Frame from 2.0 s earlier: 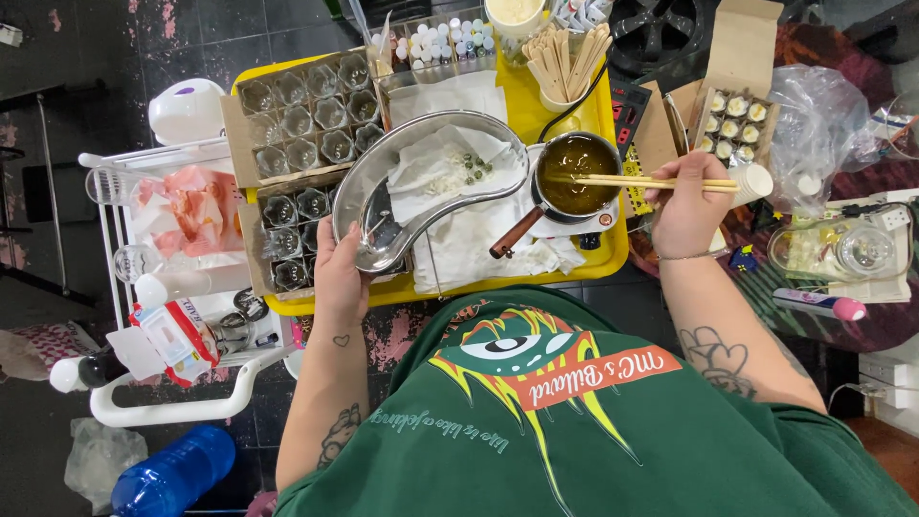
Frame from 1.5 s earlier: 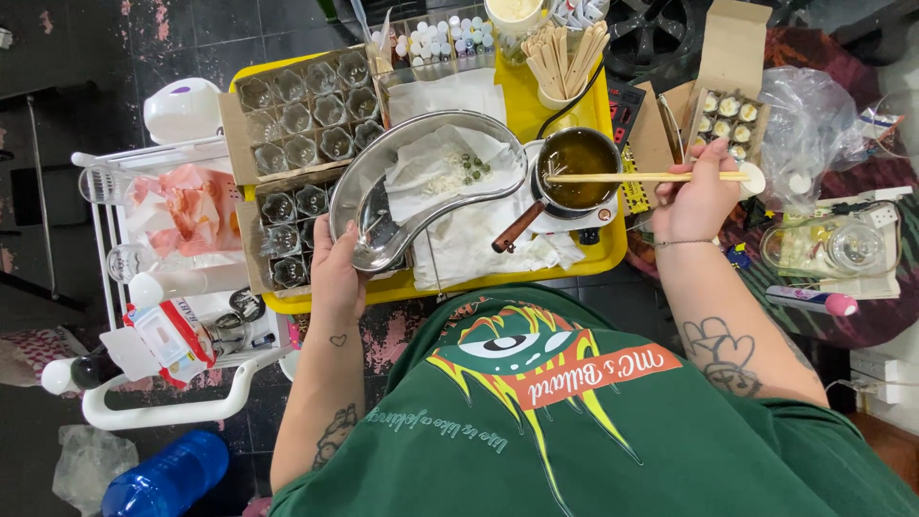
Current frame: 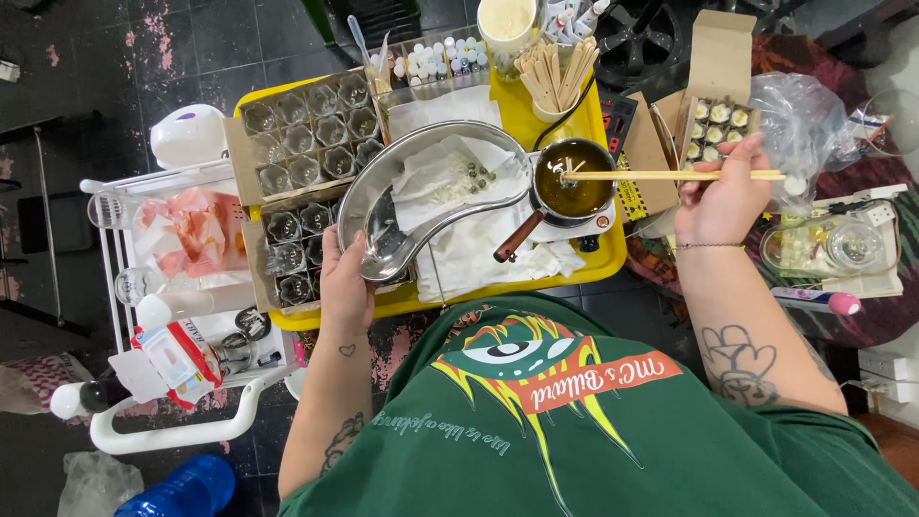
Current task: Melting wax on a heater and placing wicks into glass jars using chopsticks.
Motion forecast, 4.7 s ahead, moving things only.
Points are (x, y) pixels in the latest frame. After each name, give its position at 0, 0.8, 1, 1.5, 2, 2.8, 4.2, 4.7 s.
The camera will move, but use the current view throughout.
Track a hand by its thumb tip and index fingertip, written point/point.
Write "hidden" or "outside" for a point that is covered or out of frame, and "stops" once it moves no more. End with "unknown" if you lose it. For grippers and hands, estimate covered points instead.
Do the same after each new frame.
steel kidney dish: (429, 190) (430, 188) (432, 187) (458, 189) (460, 195) (422, 190) stops
pair of wooden chopsticks: (672, 175) (675, 176) (681, 172) (605, 157) (582, 197) (647, 218) (677, 176) (672, 179)
small bunch of wicks: (570, 172) (568, 173) (573, 171) (479, 177) (474, 191) hidden hidden hidden
left hand: (358, 235)/(356, 222) (359, 234)/(356, 219) (364, 233)/(360, 218) (384, 233)/(384, 219) (386, 238)/(384, 226) (351, 241)/(348, 227) stops
right hand: (762, 138)/(730, 151) (766, 143)/(734, 154) (780, 138)/(745, 150) (686, 107)/(658, 120) (592, 193)/(590, 191) (632, 233)/(633, 220) (783, 149)/(742, 163) (771, 147)/(733, 162)

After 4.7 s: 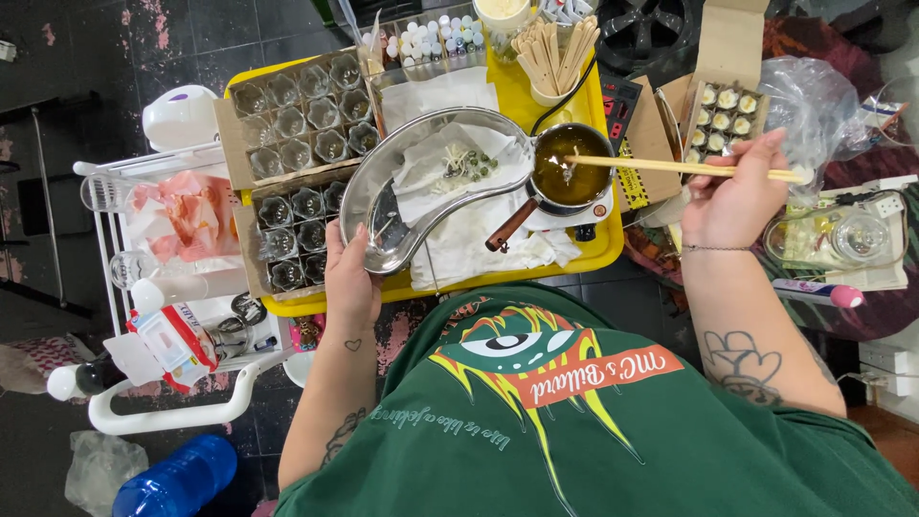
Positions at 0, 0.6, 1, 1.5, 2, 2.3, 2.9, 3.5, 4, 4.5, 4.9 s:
steel kidney dish: (432, 178) (433, 173) (455, 170) (456, 181) (407, 182) (412, 182) (414, 181) (420, 179) stops
pair of wooden chopsticks: (682, 168) (697, 157) (667, 137) (608, 167) (660, 197) (646, 190) (646, 177) (665, 169) (648, 173) (683, 163) (689, 164)
small bunch of wicks: (569, 162) (578, 151) (522, 141) hidden hidden hidden hidden hidden hidden hidden hidden
left hand: (361, 228)/(358, 214) (362, 225)/(359, 213) (383, 219)/(380, 205) (382, 230)/(380, 216) (341, 240)/(337, 230) (344, 237)/(340, 226) (346, 235)/(340, 223) (351, 232)/(346, 223) stops
right hand: (785, 134)/(745, 150) (808, 128)/(765, 141) (797, 89)/(746, 109) (644, 146)/(622, 169) (645, 201)/(646, 195) (648, 179)/(635, 184) (708, 141)/(677, 158) (718, 122)/(687, 147) (720, 132)/(692, 148) (775, 126)/(737, 142) (783, 126)/(746, 142)

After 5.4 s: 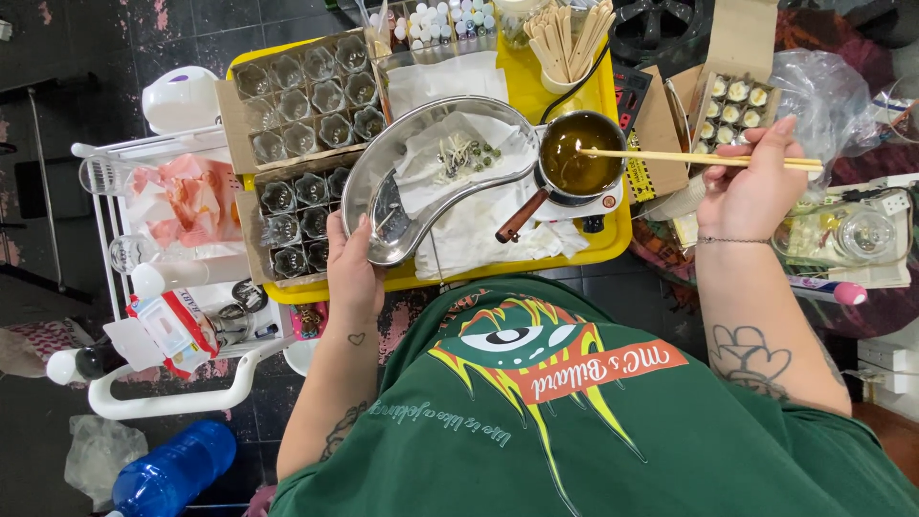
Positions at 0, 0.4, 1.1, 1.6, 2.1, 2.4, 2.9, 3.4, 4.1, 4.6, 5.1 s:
steel kidney dish: (434, 167) (444, 166) (447, 176) (426, 175) (429, 172) (429, 171) (433, 171) (460, 179) (427, 177) stops
pair of wooden chopsticks: (699, 158) (713, 140) (683, 157) (653, 165) (657, 169) (692, 153) (695, 160) (632, 153) (698, 174) (627, 192) (661, 163)
small bunch of wicks: (583, 152) (577, 131) hidden hidden hidden hidden hidden hidden hidden hidden hidden
small bunch of wicks: hidden hidden hidden hidden hidden (580, 145) (585, 155) (491, 157) hidden hidden hidden
left hand: (363, 220)/(360, 207) (373, 218)/(370, 205) (374, 228)/(374, 215) (357, 230)/(352, 218) (359, 228)/(357, 217) (358, 225)/(355, 215) (361, 225)/(358, 215) (386, 230)/(384, 218) (359, 235)/(355, 222) stops
right hand: (798, 121)/(758, 139) (837, 99)/(788, 114) (756, 131)/(706, 151) (673, 129)/(656, 148) (739, 132)/(707, 148) (793, 120)/(756, 134) (787, 121)/(751, 138) (731, 110)/(699, 126) (728, 155)/(709, 175) (601, 213)/(597, 197) (697, 121)/(683, 133)

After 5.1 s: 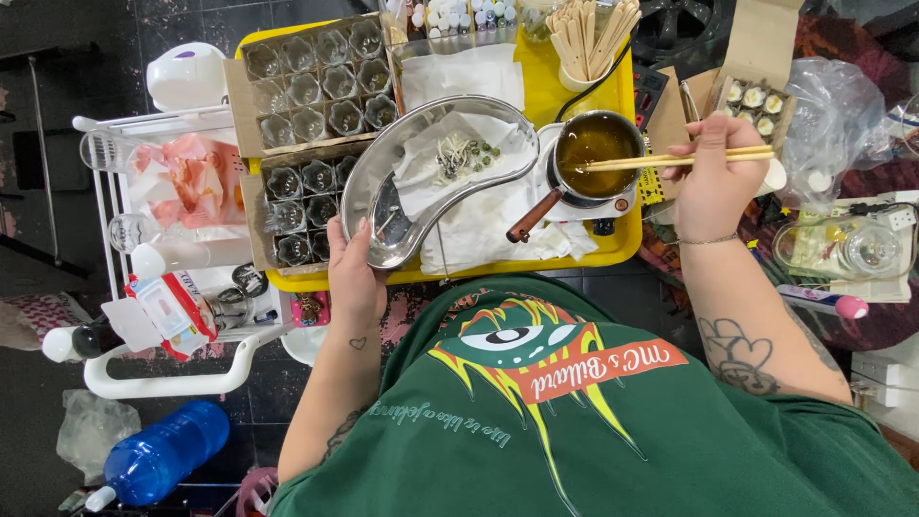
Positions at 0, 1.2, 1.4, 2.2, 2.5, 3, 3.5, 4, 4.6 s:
steel kidney dish: (434, 168) (441, 164) (441, 165) (464, 169) (463, 171) (431, 164) (440, 166) stops
pair of wooden chopsticks: (678, 159) (711, 159) (712, 158) (664, 136) (610, 169) (678, 191) (674, 170) (707, 158) (714, 158)
small bunch of wicks: hidden (593, 154) (596, 151) (518, 144) (486, 157) hidden hidden hidden hidden
left hand: (362, 224)/(355, 209) (367, 218)/(364, 208) (367, 221)/(363, 208) (386, 220)/(385, 207) (387, 223)/(383, 206) (361, 224)/(355, 211) (368, 222)/(364, 208) stops
right hand: (718, 117)/(702, 130) (805, 120)/(769, 131) (807, 121)/(772, 130) (772, 86)/(734, 98) (633, 148)/(616, 163) (695, 179)/(688, 187) (730, 136)/(708, 146) (808, 134)/(772, 143) (814, 132)/(781, 138)

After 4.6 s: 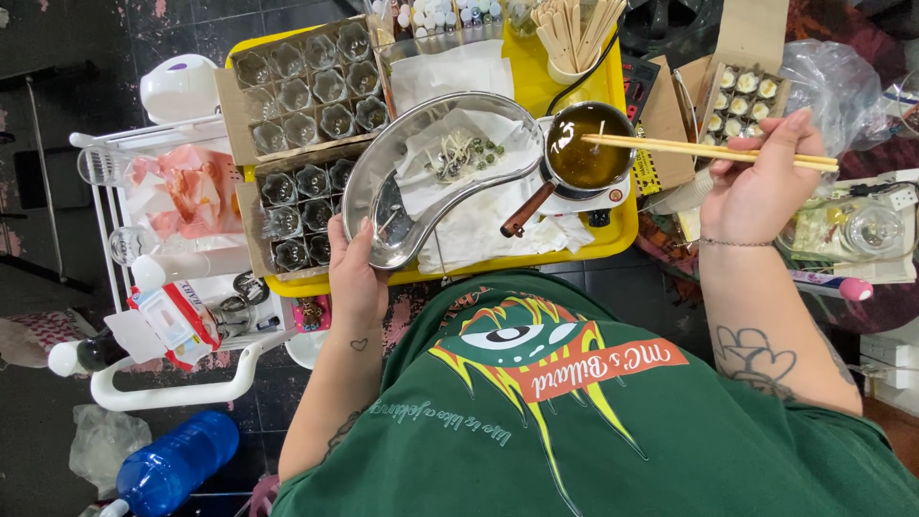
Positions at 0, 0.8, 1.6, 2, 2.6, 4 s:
steel kidney dish: (437, 165) (459, 167) (426, 152) (436, 150) stops
pair of wooden chopsticks: (708, 151) (571, 155) (685, 180) (665, 176) (664, 137) (658, 147)
small bunch of wicks: (595, 138) (461, 161) hidden hidden hidden hidden
left hand: (365, 223)/(360, 211) (382, 222)/(379, 205) (362, 216)/(354, 204) (374, 216)/(367, 204) (377, 223)/(372, 213) (380, 228)/(371, 216)
right hand: (807, 122)/(774, 130) (616, 119)/(596, 131) (674, 175)/(671, 178) (654, 178)/(651, 183) (726, 90)/(697, 117) (695, 98)/(686, 106)

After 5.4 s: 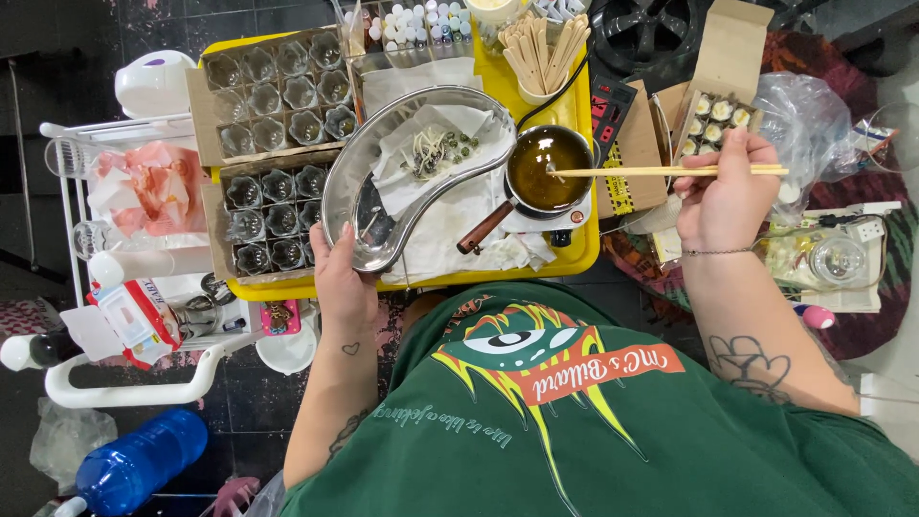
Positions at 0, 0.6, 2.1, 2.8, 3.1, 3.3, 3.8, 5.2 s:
steel kidney dish: (409, 164) (404, 162) (416, 157) (397, 141) (349, 125) (289, 103) (252, 74) (251, 68)
pair of wooden chopsticks: (669, 171) (681, 163) (508, 212) (357, 211) (329, 192) (279, 164) (245, 129) (234, 119)
small bunch of wicks: (553, 171) (564, 151) hidden hidden hidden hidden hidden hidden
left hand: (347, 228)/(340, 217) (338, 222)/(331, 211) (332, 205)/(331, 191) (315, 212)/(317, 199) (277, 192)/(285, 184) (223, 166)/(238, 159) (199, 134)/(204, 127) (146, 120)/(119, 115)
right hand: (746, 131)/(737, 135) (761, 133)/(752, 134) (471, 253)/(483, 221) (334, 275)/(324, 265) (342, 266)/(351, 252) (388, 278)/(407, 246) (587, 273)/(605, 273) (578, 216)/(599, 218)

